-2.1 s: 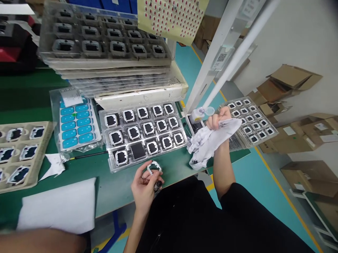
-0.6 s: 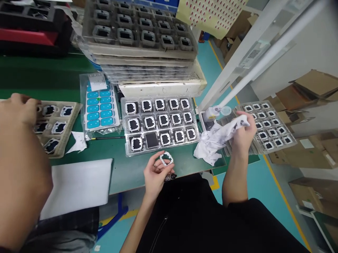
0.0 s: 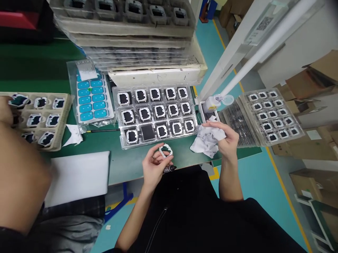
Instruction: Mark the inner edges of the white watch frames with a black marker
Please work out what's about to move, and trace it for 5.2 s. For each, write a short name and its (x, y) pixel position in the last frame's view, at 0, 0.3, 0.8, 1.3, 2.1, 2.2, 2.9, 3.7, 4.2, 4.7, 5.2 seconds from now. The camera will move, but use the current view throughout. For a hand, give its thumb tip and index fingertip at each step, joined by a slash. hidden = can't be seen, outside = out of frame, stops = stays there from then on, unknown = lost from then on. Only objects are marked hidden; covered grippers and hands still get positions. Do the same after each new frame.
stained white cloth: (208, 141) (208, 142) (199, 138) (193, 135) (190, 136) stops
white watch frame: (166, 150) (166, 151) (168, 146) (166, 145) (178, 143) (177, 142) (176, 141) (178, 143) stops
left hand: (147, 153)/(137, 144) (148, 154)/(138, 144) (151, 155)/(141, 143) (152, 155)/(142, 143) (164, 154)/(156, 140) (163, 153)/(156, 139) (162, 152)/(155, 138) (164, 154)/(157, 140) (162, 153)/(159, 140) stops
right hand: (187, 128)/(183, 124) (189, 134)/(192, 129) (190, 138)/(189, 136) (176, 139)/(185, 140) (168, 140)/(176, 143) (168, 141)/(170, 138) (171, 144)/(174, 148) (168, 145)/(167, 150) (162, 148)/(159, 141) (163, 145)/(165, 143) (162, 149)/(161, 144)

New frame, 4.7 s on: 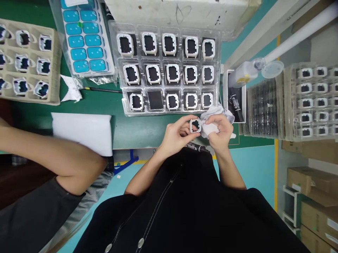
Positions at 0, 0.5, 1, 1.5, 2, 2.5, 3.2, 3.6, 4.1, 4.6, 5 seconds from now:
stained white cloth: (215, 120) (216, 120) (217, 122) (216, 126) (218, 128) (210, 124) (207, 122) (208, 119) (212, 125) stops
black marker: (197, 148) (197, 148) (197, 148) (197, 148) (197, 148) (197, 148) (197, 148) (197, 148) (192, 136) (213, 138) (209, 141)
white watch frame: (195, 126) (196, 127) (194, 126) (195, 129) (192, 130) (183, 124) (159, 101) (160, 95) (166, 100) stops
left hand: (175, 134)/(172, 118) (173, 134)/(173, 119) (171, 133)/(171, 120) (173, 136)/(166, 118) (169, 137)/(161, 119) (166, 134)/(158, 115) (135, 107)/(122, 87) (133, 106)/(125, 93) (150, 116)/(151, 117) (151, 112)/(151, 115) (149, 111)/(150, 107)
right hand: (177, 125)/(179, 123) (174, 129)/(174, 123) (178, 126)/(183, 122) (207, 128)/(201, 126) (204, 121)/(208, 123) (190, 128)/(190, 123) (185, 129)/(188, 118) (188, 126)/(189, 124) (163, 143)/(157, 142) (166, 133)/(174, 126) (163, 134)/(168, 127)

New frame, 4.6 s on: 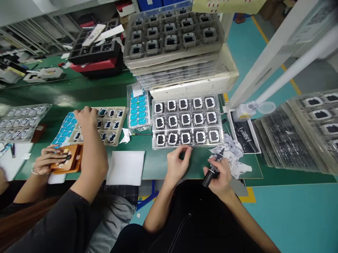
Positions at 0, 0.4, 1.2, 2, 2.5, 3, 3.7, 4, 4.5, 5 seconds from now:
black marker: (213, 169) (211, 172) (224, 184) (219, 171) (197, 160) (200, 161) (207, 166) (209, 168) (207, 174) (208, 173)
white watch frame: (186, 138) (186, 138) (184, 150) (193, 162) (193, 160) (194, 162) stops
left hand: (164, 146)/(165, 149) (163, 145)/(163, 142) (162, 139)/(160, 137) (178, 167)/(169, 152) (176, 164)/(171, 154) (174, 165)/(173, 156) stops
right hand: (179, 164)/(184, 158) (177, 166)/(179, 159) (176, 169)/(177, 162) (193, 171)/(192, 162) (177, 164)/(182, 163) (177, 164)/(179, 164) (176, 163)/(179, 165) (176, 163)/(179, 165) (173, 163)/(175, 168) (173, 162)/(175, 166)

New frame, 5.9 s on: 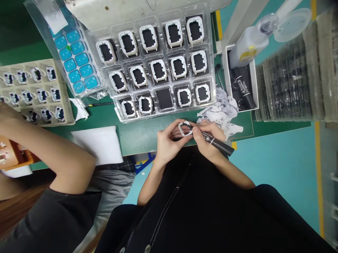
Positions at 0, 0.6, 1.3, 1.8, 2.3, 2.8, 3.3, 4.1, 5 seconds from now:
black marker: (214, 142) (215, 145) (223, 145) (230, 141) (233, 142) (234, 140) (230, 139) (214, 138) (213, 141)
white watch frame: (185, 129) (185, 128) (187, 129) (182, 122) (175, 96) (170, 97) (162, 97) stops
white watch frame: (184, 97) (184, 97) (184, 97) (184, 97) (184, 97) (197, 93) (176, 124) (189, 122) (189, 123)
left hand: (168, 135)/(160, 121) (166, 134)/(159, 121) (168, 135)/(159, 118) (158, 127)/(148, 109) (141, 104)/(138, 81) (162, 100)/(159, 92) (148, 125)/(139, 123) (166, 131)/(164, 119) (166, 130)/(164, 118)
right hand: (168, 126)/(171, 132) (168, 132)/(173, 134) (178, 131)/(184, 129) (186, 129)/(190, 127) (186, 127)/(190, 126) (186, 126)/(190, 126) (186, 127)/(190, 127) (168, 129)/(173, 131) (167, 129)/(170, 131)

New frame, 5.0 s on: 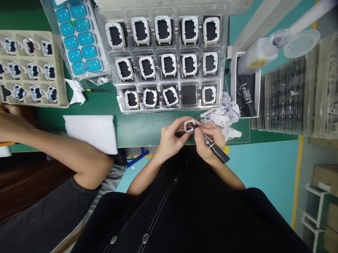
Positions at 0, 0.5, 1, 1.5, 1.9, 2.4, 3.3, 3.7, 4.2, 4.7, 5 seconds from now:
black marker: (212, 145) (212, 145) (207, 150) (208, 148) (209, 146) (212, 146) (237, 151) (235, 152) (235, 152) (230, 148) (216, 142)
white watch frame: (190, 126) (190, 126) (190, 126) (190, 127) (190, 127) (189, 127) (200, 100) (197, 99) (193, 99) (191, 98) (191, 98)
white watch frame: (209, 94) (209, 94) (209, 94) (209, 94) (209, 94) (209, 94) (209, 94) (210, 100) (214, 101) (191, 129) (190, 124)
left hand: (166, 130)/(166, 118) (164, 130)/(167, 118) (165, 129)/(167, 119) (166, 129)/(166, 119) (168, 129)/(166, 120) (171, 132)/(164, 119) (168, 104)/(173, 78) (183, 103)/(184, 93) (194, 101)/(187, 98) (174, 137)/(168, 118) (169, 130)/(166, 115)
right hand: (168, 129)/(171, 131) (168, 129)/(172, 131) (166, 130)/(168, 133) (166, 128)/(168, 132) (167, 127)/(168, 131) (169, 129)/(171, 132) (191, 131)/(196, 133) (190, 130)/(194, 133) (188, 130)/(193, 133) (187, 130)/(192, 130) (171, 126)/(175, 128)

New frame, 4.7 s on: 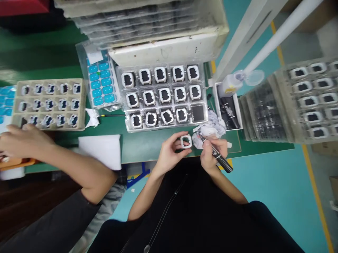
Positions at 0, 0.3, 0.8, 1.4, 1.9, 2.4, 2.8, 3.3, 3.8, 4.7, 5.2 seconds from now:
black marker: (217, 154) (205, 150) (203, 152) (202, 151) (199, 156) (200, 153) (202, 152) (205, 152) (221, 157) (220, 154) (219, 155)
white watch frame: (186, 141) (184, 137) (184, 138) (183, 138) (184, 138) (183, 138) (184, 139) (184, 138) (189, 129) (201, 114) (201, 114)
white watch frame: (133, 100) (133, 100) (133, 100) (133, 100) (133, 100) (133, 100) (133, 100) (133, 100) (133, 100) (142, 99) (158, 129)
left hand: (169, 148)/(163, 132) (165, 143)/(161, 130) (164, 141)/(161, 130) (163, 140)/(161, 130) (162, 140)/(161, 130) (162, 140)/(161, 129) (163, 140)/(161, 130) (166, 142)/(161, 129) (170, 134)/(163, 115) (111, 100)/(103, 94) (131, 123)/(122, 120)
right hand: (179, 141)/(183, 141) (165, 139)/(169, 140) (164, 138)/(165, 141) (164, 138)/(165, 141) (161, 138)/(162, 142) (162, 138)/(162, 142) (164, 137)/(164, 141) (165, 136)/(167, 141) (184, 142)/(186, 146) stops

